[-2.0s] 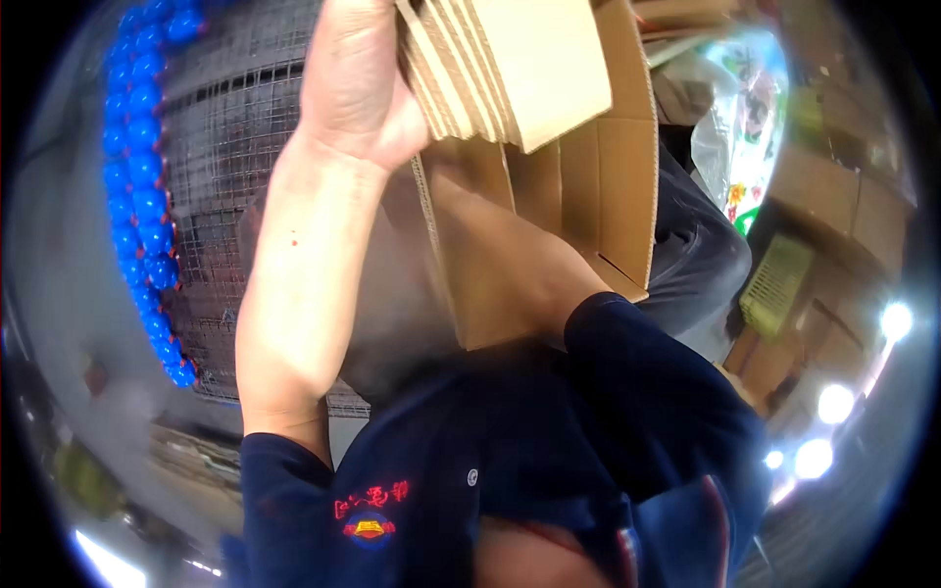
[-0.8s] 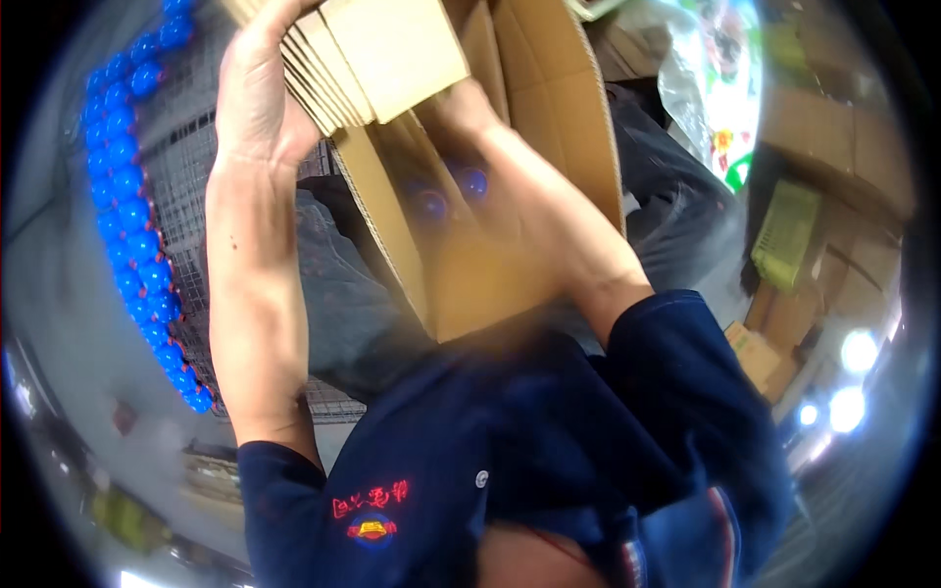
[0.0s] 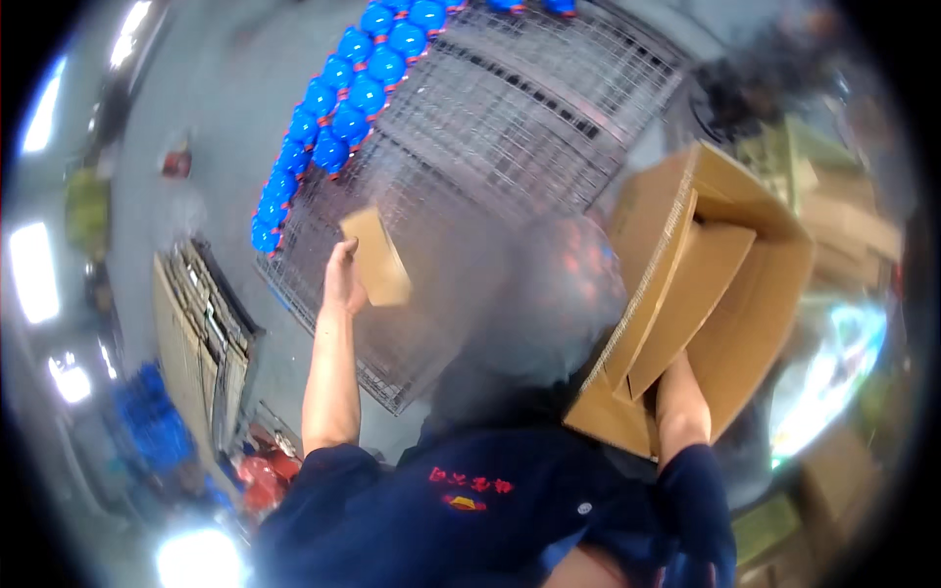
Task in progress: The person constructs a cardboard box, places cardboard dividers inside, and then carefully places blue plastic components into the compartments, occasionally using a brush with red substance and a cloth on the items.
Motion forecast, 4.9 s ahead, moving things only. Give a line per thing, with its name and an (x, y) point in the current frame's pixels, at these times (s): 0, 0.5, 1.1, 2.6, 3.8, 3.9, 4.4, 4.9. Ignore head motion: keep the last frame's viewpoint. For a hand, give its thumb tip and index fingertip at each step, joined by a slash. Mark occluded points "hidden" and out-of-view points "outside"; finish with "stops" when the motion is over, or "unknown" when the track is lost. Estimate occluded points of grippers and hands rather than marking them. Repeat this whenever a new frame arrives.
stack of small cardboard dividers: (378, 257) (375, 201) (381, 360) (363, 388) (466, 424) (473, 438) (385, 271) (372, 195)
blue valve body with red threads: (331, 151) (345, 161) (408, 255) (694, 387) hidden hidden (628, 280) (628, 280)
blue valve body with red threads: (265, 237) (265, 237) (265, 237) (383, 316) (539, 318) (604, 397) (706, 284) hidden
left hand: (348, 229)/(373, 222) (351, 173)/(354, 186) (344, 269)/(389, 289) (366, 324)/(390, 335) (497, 365)/(508, 368) (513, 384)/(521, 382) (398, 199)/(416, 190) (350, 164)/(357, 174)
right hand: (675, 297)/(680, 292) (751, 279)/(766, 255) (448, 215)/(416, 226) (763, 355)/(732, 314) (736, 284)/(687, 246) (703, 343)/(646, 299) (723, 250)/(729, 254) (629, 277)/(636, 274)

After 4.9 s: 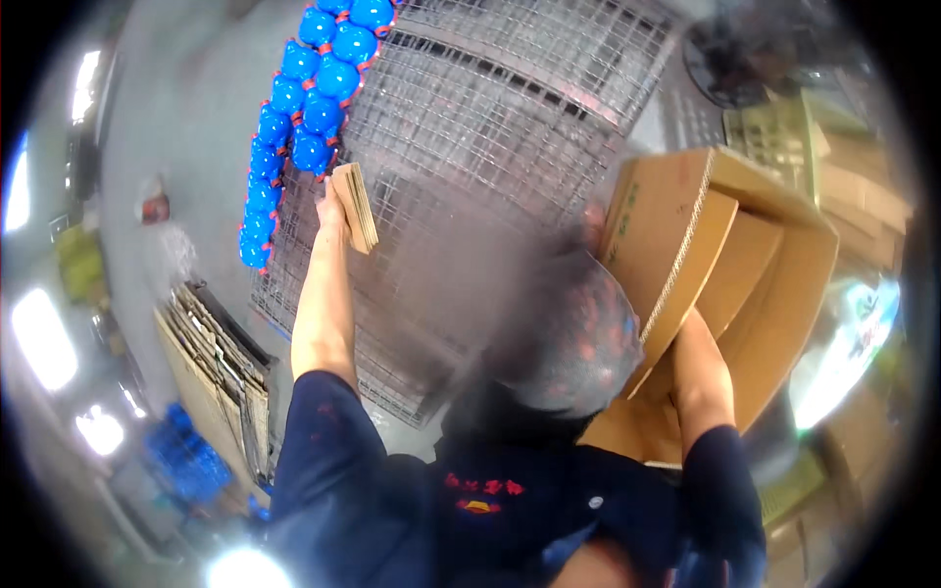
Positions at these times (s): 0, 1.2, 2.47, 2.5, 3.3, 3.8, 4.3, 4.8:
stack of small cardboard dividers: (354, 207) (449, 497) (656, 368) (652, 370) (535, 466) (600, 470) (670, 523) (673, 500)
blue valve body with red threads: (312, 150) (487, 332) (735, 319) (733, 320) (648, 317) (626, 277) (686, 313) (724, 288)
yellow-handled paintbrush: hidden hidden hidden hidden (716, 480) (716, 480) (695, 418) (681, 442)
left hand: (324, 180)/(334, 188) (499, 423)/(546, 432) (684, 359)/(701, 286) (677, 362)/(697, 290) (572, 434)/(581, 395) (693, 437)/(682, 384) (739, 489)/(747, 434) (754, 459)/(758, 429)
right hand: (642, 258)/(650, 252) (653, 531)/(586, 492) (810, 425)/(815, 392) (809, 431)/(815, 397) (749, 517)/(743, 475) (775, 501)/(794, 460) (703, 422)/(703, 423) (688, 443)/(681, 438)

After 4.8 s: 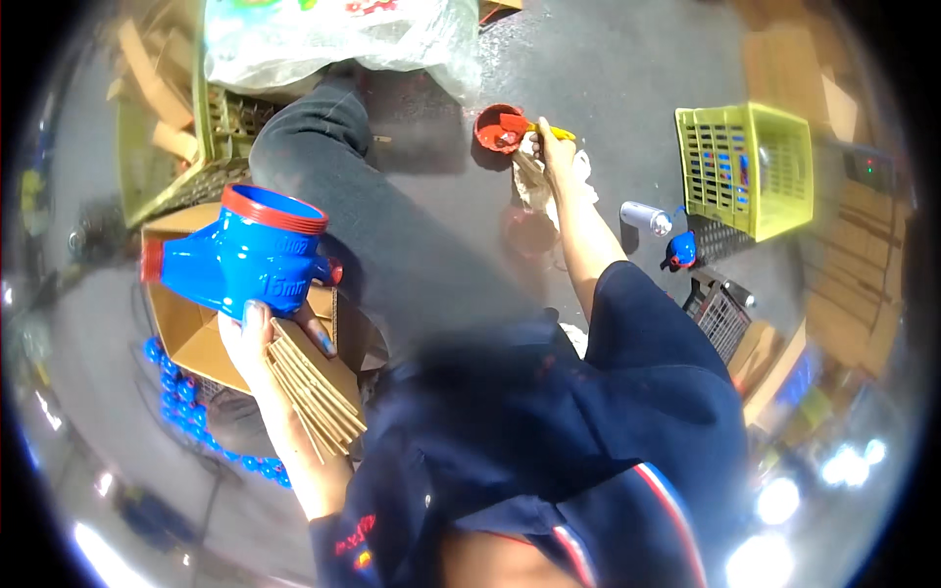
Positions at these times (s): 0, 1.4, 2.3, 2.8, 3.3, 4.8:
stack of small cardboard dividers: (313, 390) (430, 329) (426, 319) (413, 318) (390, 316) (328, 337)
blue valve body with red threads: (250, 260) (343, 190) (345, 202) (327, 192) (301, 185) (219, 250)
yellow-handled paintbrush: (538, 129) (620, 118) (547, 163) (525, 160) (488, 168) (491, 143)
left hand: (250, 291)/(246, 278) (399, 238)/(303, 176) (404, 250)/(296, 174) (382, 236)/(296, 175) (343, 222)/(302, 190) (254, 276)/(209, 256)
right hand: (536, 119)/(533, 130) (626, 133)/(646, 99) (507, 217)/(539, 130) (486, 196)/(508, 124) (459, 193)/(473, 137) (511, 122)/(509, 102)

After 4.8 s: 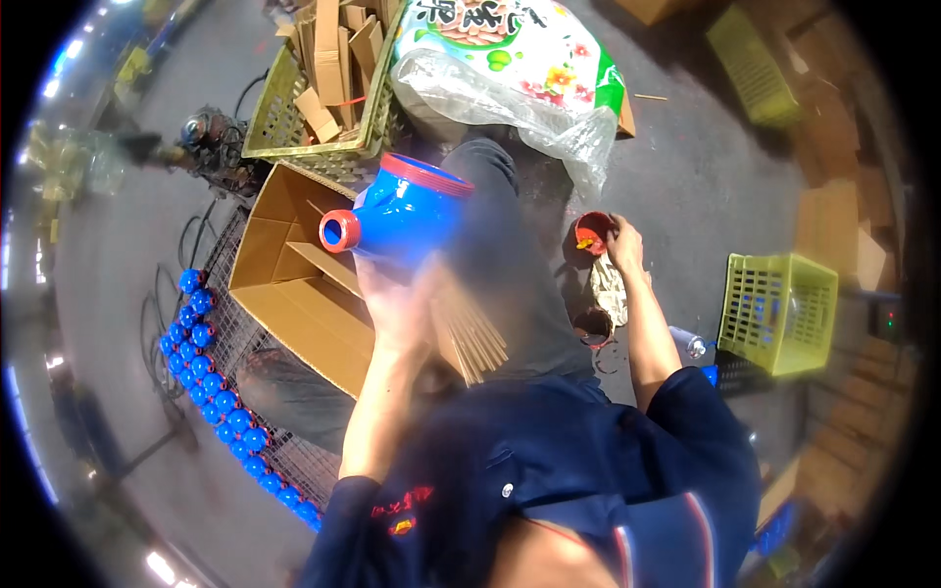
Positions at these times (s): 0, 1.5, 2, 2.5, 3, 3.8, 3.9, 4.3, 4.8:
stack of small cardboard dividers: (466, 326) (586, 307) (619, 353) (554, 331) (566, 314) (588, 308) (589, 308) (582, 320) (593, 319)
blue valve body with red threads: (404, 215) (781, 323) (688, 283) (542, 210) (534, 203) (558, 201) (558, 200) (555, 209) (569, 215)
yellow-handled paintbrush: (587, 243) (671, 279) (616, 259) (579, 248) (617, 243) (701, 291) (697, 287) (674, 303) (676, 302)
left hand: (433, 250)/(382, 216) (623, 249)/(630, 222) (675, 325)/(656, 235) (565, 263)/(516, 192) (567, 251)/(503, 181) (587, 255)/(527, 170) (589, 253)/(528, 170) (577, 263)/(533, 176) (593, 274)/(547, 174)
right hand: (608, 231)/(611, 214) (806, 325)/(807, 317) (722, 257)/(714, 232) (586, 267)/(590, 242) (622, 242)/(619, 238) (711, 313)/(735, 293) (705, 318)/(729, 295) (680, 318)/(707, 298) (672, 318)/(702, 294)

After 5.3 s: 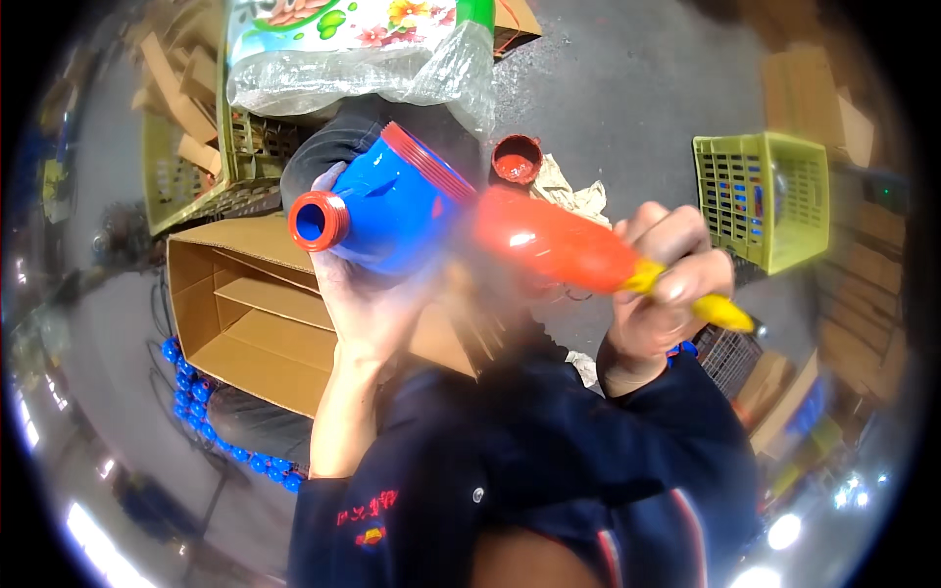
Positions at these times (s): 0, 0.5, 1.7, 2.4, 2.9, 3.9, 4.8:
stack of small cardboard dividers: (456, 329) (451, 325) (479, 325) (450, 335) (445, 321) (448, 323) (464, 351)
blue valve body with red threads: (385, 206) (385, 194) (432, 191) (395, 213) (381, 203) (405, 205) (435, 203)
yellow-handled paintbrush: (632, 273) (575, 156) (530, 164) stops
white cloth rag: (570, 196) (570, 196) (553, 299) (533, 230) (632, 244) (498, 208) (618, 200)
left hand: (450, 259)/(340, 169) (434, 241)/(352, 180) (480, 242)/(412, 172) (450, 257)/(369, 197) (431, 243)/(360, 190) (457, 242)/(366, 183) (472, 258)/(421, 183)
right hand: (649, 323)/(655, 286) (581, 147)/(576, 152) (579, 291)/(585, 275) (482, 266)/(457, 225) (640, 207)/(641, 189) (471, 214)/(479, 202) (526, 271)/(529, 220)

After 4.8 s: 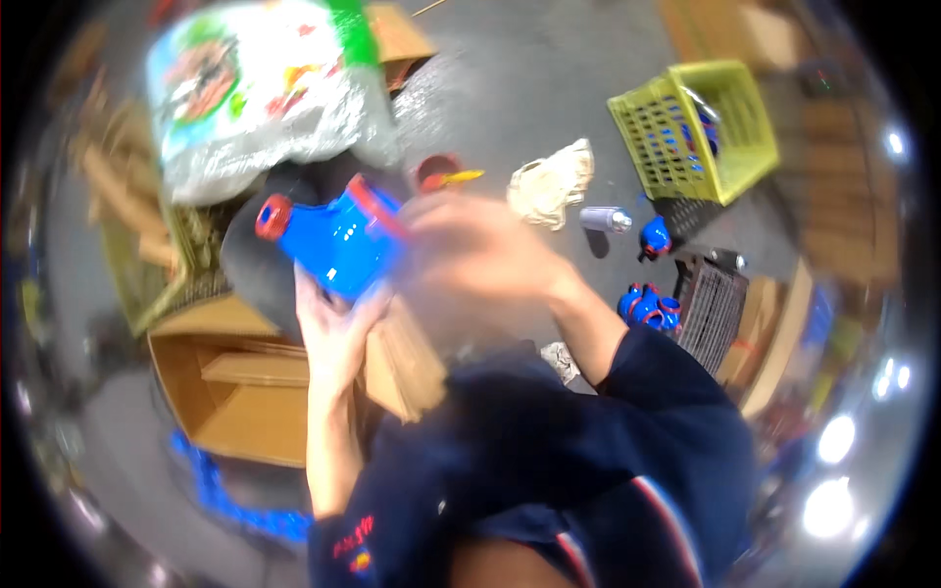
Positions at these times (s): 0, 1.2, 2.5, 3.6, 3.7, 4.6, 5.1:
stack of small cardboard dividers: (403, 365) (301, 342) (363, 490) (332, 493) (343, 485) (362, 506) (378, 524)
blue valve body with red threads: (338, 243) (703, 123) hidden hidden hidden hidden hidden
blue valve body with red threads: hidden hidden (323, 521) (258, 373) (256, 367) (277, 260) (319, 244)
left hand: (381, 280)/(325, 230) (259, 269)/(269, 260) (347, 508)/(350, 500) (314, 505)/(316, 493) (322, 498)/(324, 485) (362, 470)/(372, 455) (335, 520)/(346, 494)
right hand: (431, 276)/(415, 230) (686, 129)/(691, 121) (245, 484)/(244, 488) (182, 452)/(206, 462) (171, 441)/(197, 452) (169, 371)/(183, 358) (249, 297)/(248, 285)

